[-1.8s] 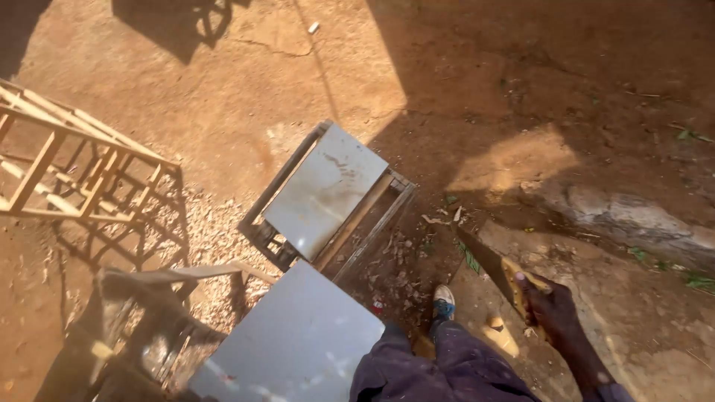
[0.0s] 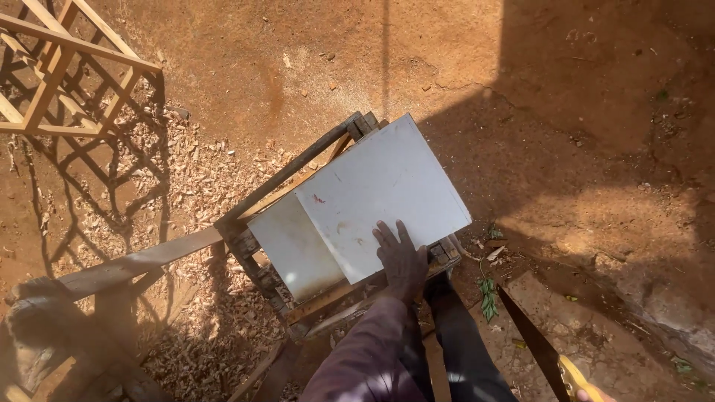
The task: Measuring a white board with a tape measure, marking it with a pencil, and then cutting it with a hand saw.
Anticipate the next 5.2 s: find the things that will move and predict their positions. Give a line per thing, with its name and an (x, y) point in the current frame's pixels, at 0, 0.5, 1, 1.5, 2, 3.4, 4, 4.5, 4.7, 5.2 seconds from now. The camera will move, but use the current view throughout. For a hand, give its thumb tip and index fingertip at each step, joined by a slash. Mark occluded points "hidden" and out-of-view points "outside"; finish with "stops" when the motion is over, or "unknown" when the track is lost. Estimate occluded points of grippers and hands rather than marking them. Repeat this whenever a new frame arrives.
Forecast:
hand saw with wooden handle: hidden (575, 343) (570, 281) (471, 193) (431, 164) (402, 131) (387, 118) (424, 170) (381, 114) (380, 110)
clean white board: (382, 197) (382, 204) (378, 198) (378, 194) (373, 197) (365, 200) stops
left hand: (422, 244)/(393, 220) (435, 265)/(425, 281) (429, 191)/(426, 212) (388, 128)/(388, 124) (398, 118)/(402, 133) stops

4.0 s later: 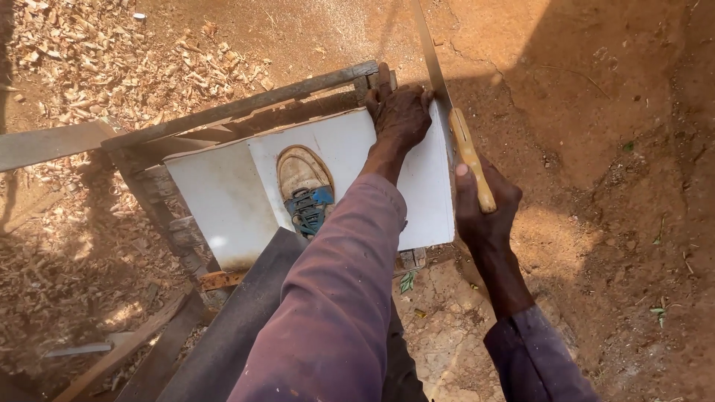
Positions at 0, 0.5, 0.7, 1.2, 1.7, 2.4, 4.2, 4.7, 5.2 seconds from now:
hand saw with wooden handle: (449, 112) (470, 204) (442, 101) (442, 94) (465, 199) (448, 132) (459, 184) (482, 240) (464, 221)
left hand: (425, 91)/(425, 109) (426, 92)/(426, 110) (426, 91)/(425, 109) (424, 91)/(424, 107) (421, 106)/(425, 107) (421, 105)/(423, 106) (422, 104)/(424, 105) (419, 104)/(421, 109) (414, 106)/(415, 112)
right hand: (466, 176)/(461, 176) (490, 268)/(482, 261) (463, 155)/(454, 173) (462, 153)/(455, 172) (488, 253)/(478, 244) (474, 201)/(462, 208) (485, 248)/(477, 240) (525, 332)/(496, 310) (500, 293)/(490, 268)

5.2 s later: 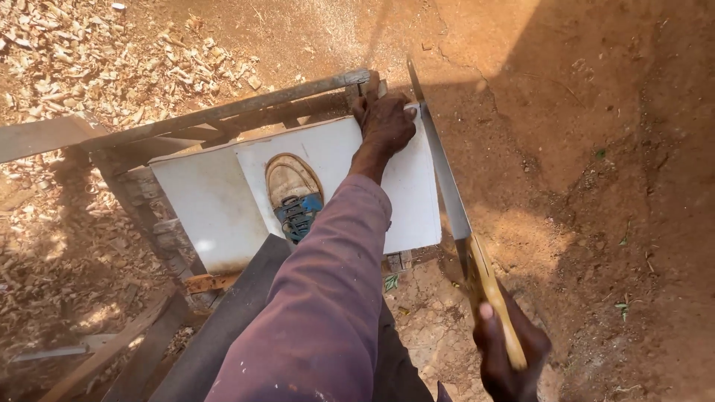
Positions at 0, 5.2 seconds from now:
hand saw with wooden handle: (460, 229) (449, 210)
right hand: (492, 299)/(483, 274) (469, 278)/(470, 263)

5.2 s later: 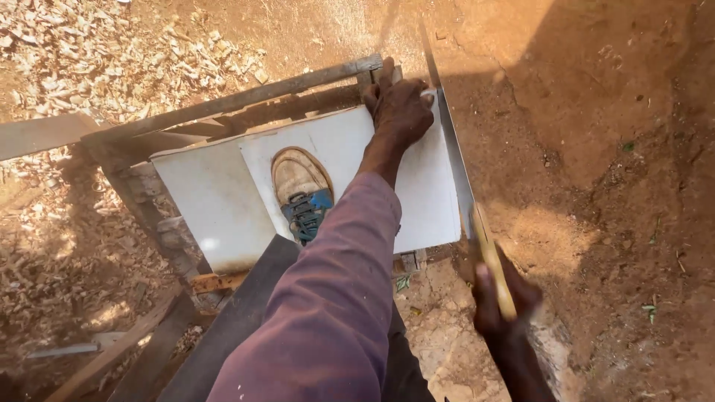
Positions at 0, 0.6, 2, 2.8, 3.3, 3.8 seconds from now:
hand saw with wooden handle: (466, 190) (461, 164) (433, 59) (449, 113) (434, 64) (450, 133)
clean white board: (351, 180) (349, 178) (345, 167) (347, 173) (347, 167) (345, 163)
right hand: (489, 262)/(488, 246) (478, 225)/(475, 232) (446, 103)/(451, 138) (466, 174)/(462, 193) (447, 115)/(455, 154) (472, 213)/(464, 229)

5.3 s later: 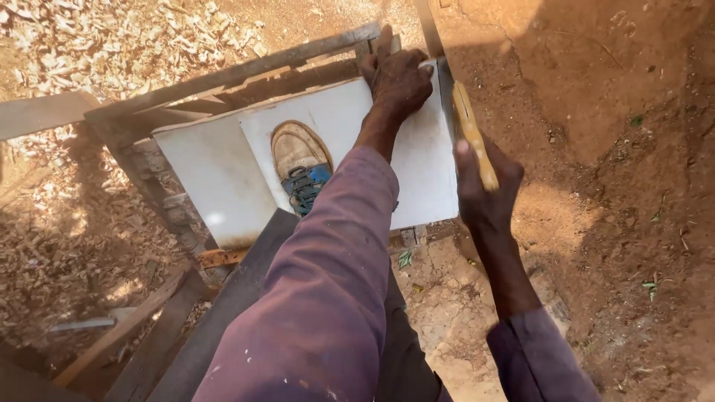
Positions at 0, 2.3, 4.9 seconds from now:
hand saw with wooden handle: (450, 89) (453, 111) (448, 109)
right hand: (464, 143)/(453, 157) (472, 183)/(465, 199) (464, 191)/(465, 182)

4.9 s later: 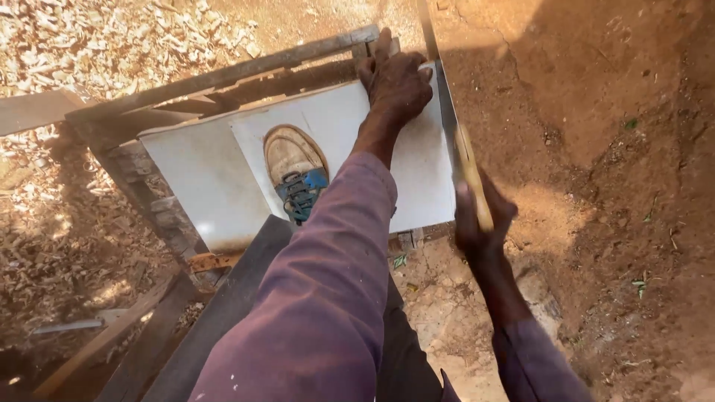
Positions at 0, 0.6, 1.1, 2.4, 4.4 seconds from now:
hand saw with wooden handle: (454, 123) (460, 178) hidden (484, 264) (482, 267)
clean white board: (346, 157) (347, 174) (347, 167) (340, 176) (344, 168)
right hand: (469, 206)/(470, 196) (482, 255)/(480, 239) unknown

